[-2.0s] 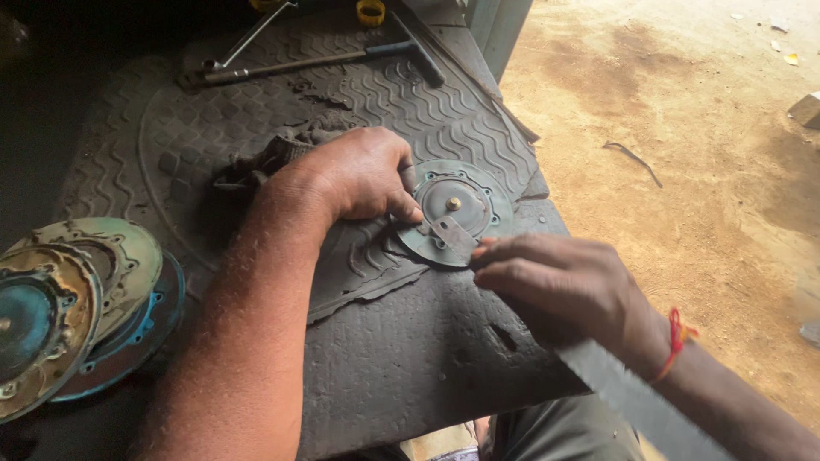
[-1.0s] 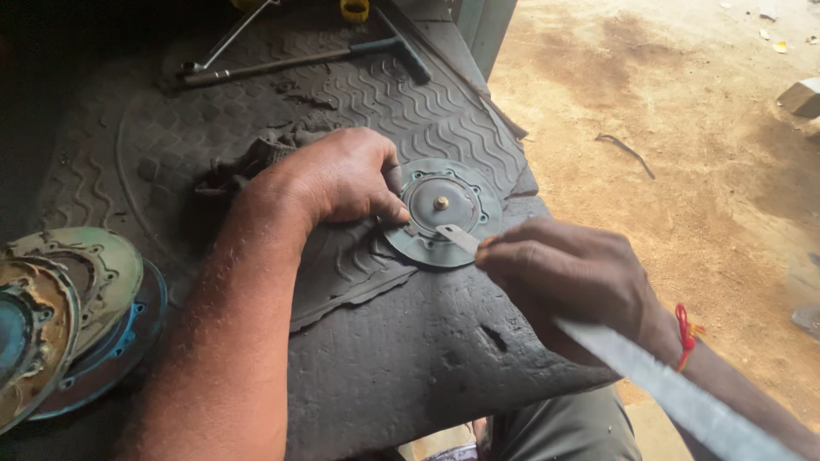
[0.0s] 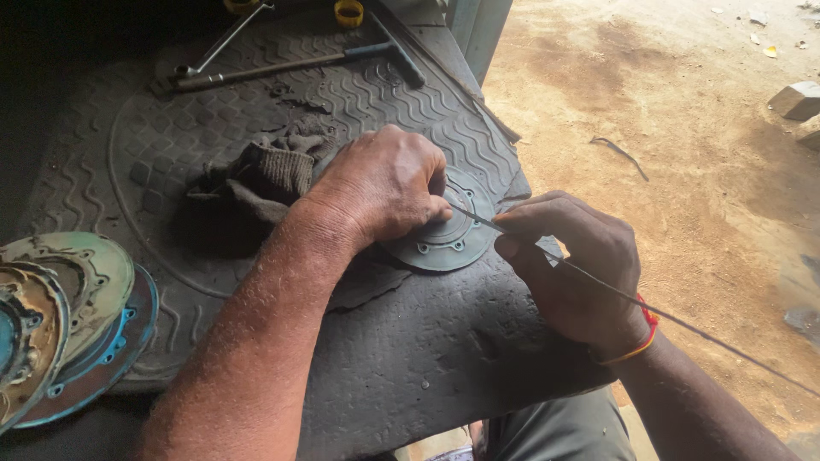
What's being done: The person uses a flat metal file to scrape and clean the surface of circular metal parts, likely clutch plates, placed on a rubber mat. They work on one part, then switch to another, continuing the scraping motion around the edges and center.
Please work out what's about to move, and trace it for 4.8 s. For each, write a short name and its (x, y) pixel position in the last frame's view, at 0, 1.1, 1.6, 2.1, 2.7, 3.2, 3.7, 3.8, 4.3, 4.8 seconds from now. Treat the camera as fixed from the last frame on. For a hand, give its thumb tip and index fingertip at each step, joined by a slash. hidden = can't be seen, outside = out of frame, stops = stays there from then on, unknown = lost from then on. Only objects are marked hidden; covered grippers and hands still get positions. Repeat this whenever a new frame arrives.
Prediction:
flat metal hacksaw blade: (615, 292) (627, 275) (628, 270) (623, 307) (627, 275) (622, 270) (620, 244) (610, 224) (613, 211) (634, 235)
left hand: (452, 216)/(433, 191) (423, 243)/(413, 169) (421, 247)/(422, 170) (421, 249)/(419, 171) (417, 245)/(420, 171) (423, 244)/(421, 172) (423, 246)/(427, 174) (425, 248)/(426, 174) (425, 247)/(427, 174) (418, 248)/(383, 180)
right hand: (499, 242)/(504, 222) (508, 240)/(504, 226) (518, 236)/(510, 227) (512, 264)/(503, 249) (524, 230)/(509, 219) (509, 225)/(497, 214) (509, 223)/(498, 207) (495, 210)/(485, 196) (495, 201)/(477, 191) (509, 213)/(492, 199)

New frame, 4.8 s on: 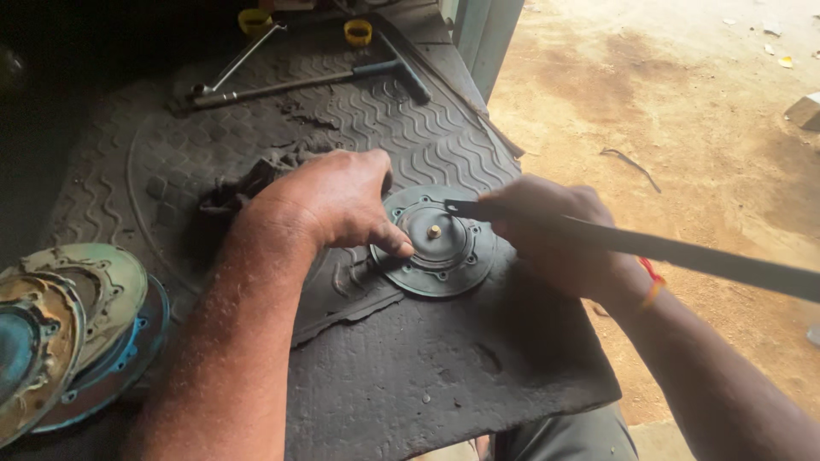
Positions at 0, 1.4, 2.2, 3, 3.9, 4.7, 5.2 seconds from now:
flat metal hacksaw blade: (621, 241) (645, 286) (613, 300) (605, 266) (631, 212) (630, 217) (621, 252)
left hand: (406, 258)/(371, 191) (407, 216)/(420, 212) (425, 222)/(417, 209) (432, 243)/(396, 210) (433, 244)/(398, 210) (460, 145)/(448, 179) (460, 176)/(441, 195)
right hand: (497, 221)/(479, 207) (530, 244)/(516, 222) (494, 243)/(478, 215) (494, 228)/(475, 206) (526, 213)/(515, 186) (524, 339)/(495, 325) (503, 248)/(484, 203)

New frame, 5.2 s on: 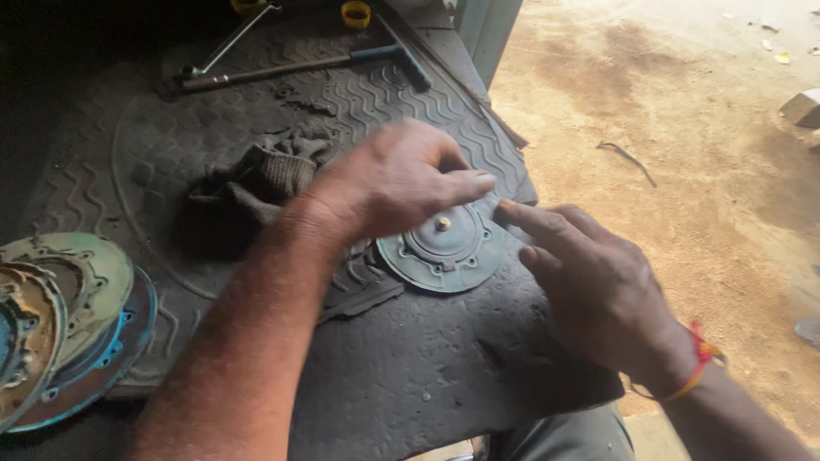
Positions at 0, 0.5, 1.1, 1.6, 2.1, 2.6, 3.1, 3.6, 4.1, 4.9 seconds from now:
flat metal hacksaw blade: (642, 266) (631, 297) (629, 268) (620, 270) (617, 264) (614, 269) (619, 258) (618, 274) stops
left hand: (480, 181)/(457, 199) (452, 256)/(433, 195) (455, 254)/(434, 195) (449, 255)/(429, 202) (452, 255)/(432, 203) (452, 256)/(432, 202) (457, 255)/(435, 198) (446, 256)/(431, 200) (458, 252)/(435, 198) (458, 249)/(432, 193)
right hand: (520, 256)/(502, 209) (532, 269)/(503, 243) (536, 247)/(497, 224) (517, 244)/(480, 220) (513, 238)/(477, 218) (508, 241)/(486, 230) (498, 241)/(473, 210) (495, 244)/(466, 213) (521, 250)/(482, 221) (517, 244)/(479, 214)

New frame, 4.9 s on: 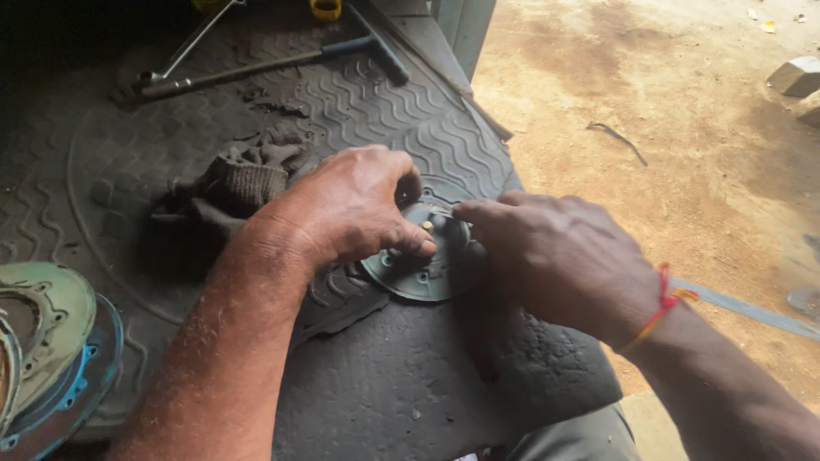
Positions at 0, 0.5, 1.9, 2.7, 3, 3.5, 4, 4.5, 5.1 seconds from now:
flat metal hacksaw blade: (615, 266) (620, 270) (623, 258) (618, 262) (610, 256) (628, 264) (616, 253) (628, 272) (639, 279)
left hand: (441, 253)/(411, 193) (438, 252)/(409, 193) (434, 251)/(408, 198) (435, 251)/(404, 196) (435, 253)/(407, 198) (427, 255)/(401, 202) (432, 256)/(407, 201) (426, 240)/(416, 221) (439, 270)/(416, 193)
right hand: (503, 243)/(462, 212) (502, 242)/(470, 226) (492, 228)/(466, 213) (487, 226)/(451, 203) (490, 229)/(458, 202) (486, 232)/(451, 204) (492, 233)/(467, 211) (501, 248)/(480, 216) (495, 247)/(485, 227)

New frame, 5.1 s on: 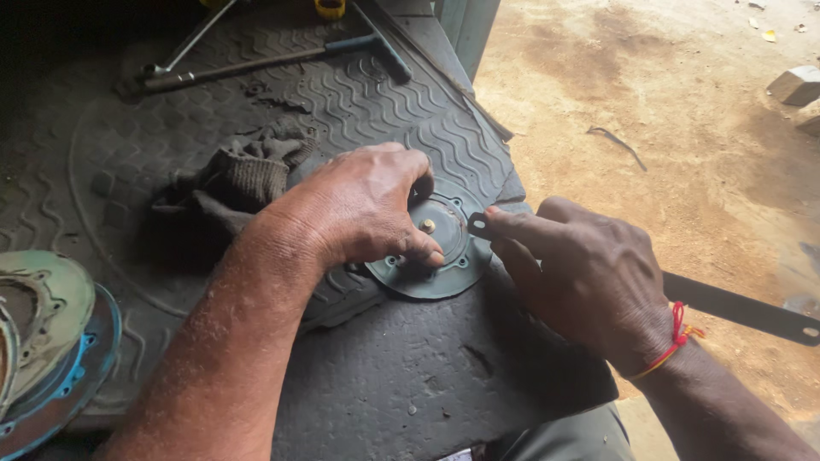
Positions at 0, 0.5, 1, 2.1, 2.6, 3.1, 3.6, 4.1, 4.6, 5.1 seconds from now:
flat metal hacksaw blade: (641, 278) (636, 282) (637, 297) (610, 285) (629, 285) (630, 289) (634, 275) (624, 268) (632, 281) (642, 297)
right hand: (498, 243)/(488, 223) (499, 245)/(497, 226) (493, 262)/(492, 237) (496, 247)/(476, 226) (498, 246)/(477, 234) (486, 246)/(469, 218) (492, 243)/(477, 230) (487, 223)/(475, 218) (488, 237)/(476, 230) (492, 247)/(472, 221)

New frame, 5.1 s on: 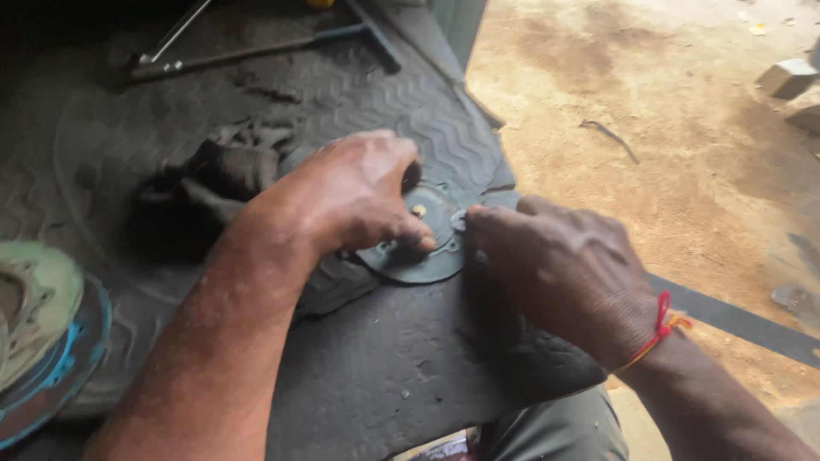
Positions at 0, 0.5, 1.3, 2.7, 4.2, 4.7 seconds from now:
flat metal hacksaw blade: (628, 282) (636, 264) (623, 234) (606, 207) (598, 257) (598, 258)
left hand: (430, 250)/(404, 185) (431, 253)/(403, 186) (432, 255)/(406, 187) (433, 257)/(410, 188) (422, 220)/(409, 202) (417, 224)/(408, 189)
right hand: (483, 236)/(463, 212) (477, 229)/(465, 215) (477, 204)/(481, 207) (475, 205)/(480, 213) (478, 241)/(484, 233) (478, 239)/(481, 226)

